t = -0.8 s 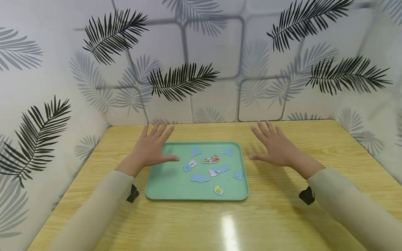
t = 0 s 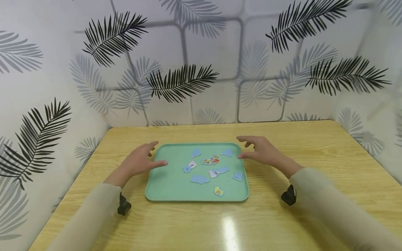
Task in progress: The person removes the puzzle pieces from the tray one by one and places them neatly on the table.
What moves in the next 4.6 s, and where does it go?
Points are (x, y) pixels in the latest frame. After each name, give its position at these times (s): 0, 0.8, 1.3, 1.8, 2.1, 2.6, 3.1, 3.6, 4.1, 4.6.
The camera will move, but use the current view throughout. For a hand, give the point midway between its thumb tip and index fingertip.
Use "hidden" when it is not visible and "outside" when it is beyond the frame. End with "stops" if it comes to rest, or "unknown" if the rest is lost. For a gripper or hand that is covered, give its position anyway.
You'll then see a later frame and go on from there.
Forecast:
light blue triangular puzzle piece: (229, 153) (229, 153) (229, 153) (229, 153) (228, 152) (229, 153) (232, 149) (239, 142) (246, 135) (252, 129)
right hand: (235, 146) (227, 150) (227, 150) (227, 150) (227, 152) (228, 152) (231, 148) (237, 141) (243, 135) (248, 129)

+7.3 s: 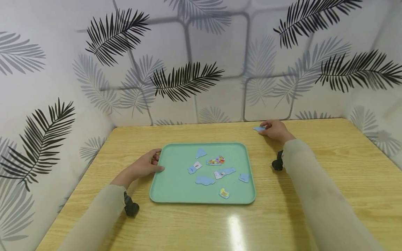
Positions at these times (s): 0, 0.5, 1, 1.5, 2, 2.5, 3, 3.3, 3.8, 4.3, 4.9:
right hand: (256, 128) (258, 127) (254, 128) (244, 133) (233, 140) (223, 148) (219, 154) (218, 156) (217, 159) stops

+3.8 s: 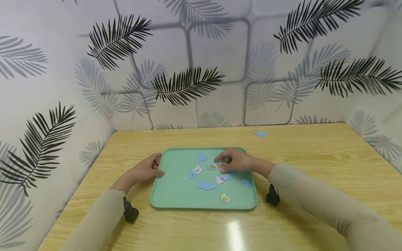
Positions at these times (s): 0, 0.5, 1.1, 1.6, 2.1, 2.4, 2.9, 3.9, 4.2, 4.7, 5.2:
multicolored patterned puzzle piece: (217, 166) (217, 166) (217, 165) (220, 162) (231, 154) (239, 147) (252, 142) (260, 139) stops
right hand: (218, 163) (217, 163) (217, 164) (220, 160) (228, 153) (237, 147) (250, 141) (258, 139) stops

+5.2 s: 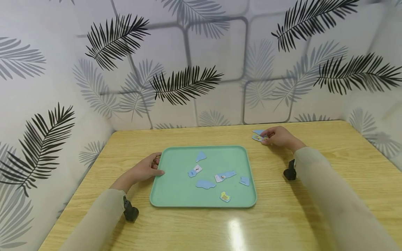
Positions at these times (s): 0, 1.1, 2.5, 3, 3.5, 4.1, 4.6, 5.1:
right hand: (257, 138) (257, 139) (250, 139) (236, 147) (226, 158) (223, 168) (223, 171) (224, 172)

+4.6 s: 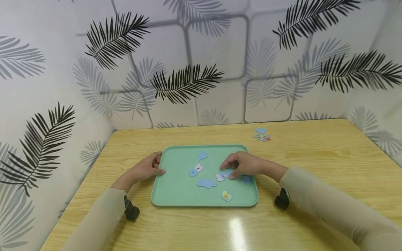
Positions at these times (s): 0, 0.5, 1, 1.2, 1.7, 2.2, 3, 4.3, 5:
long blue and white puzzle piece: (225, 175) (225, 174) (226, 174) (225, 173) (225, 171) (228, 165) (246, 150) (267, 143) (266, 145)
right hand: (224, 170) (225, 171) (225, 171) (225, 170) (224, 168) (226, 162) (244, 149) (263, 141) (262, 142)

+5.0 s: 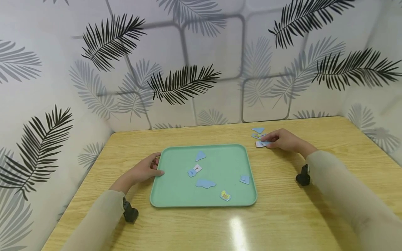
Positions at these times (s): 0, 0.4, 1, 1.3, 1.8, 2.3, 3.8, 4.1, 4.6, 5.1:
right hand: (260, 141) (260, 141) (260, 141) (260, 141) (259, 141) (260, 141) (242, 150) (241, 157) (240, 168) (241, 172)

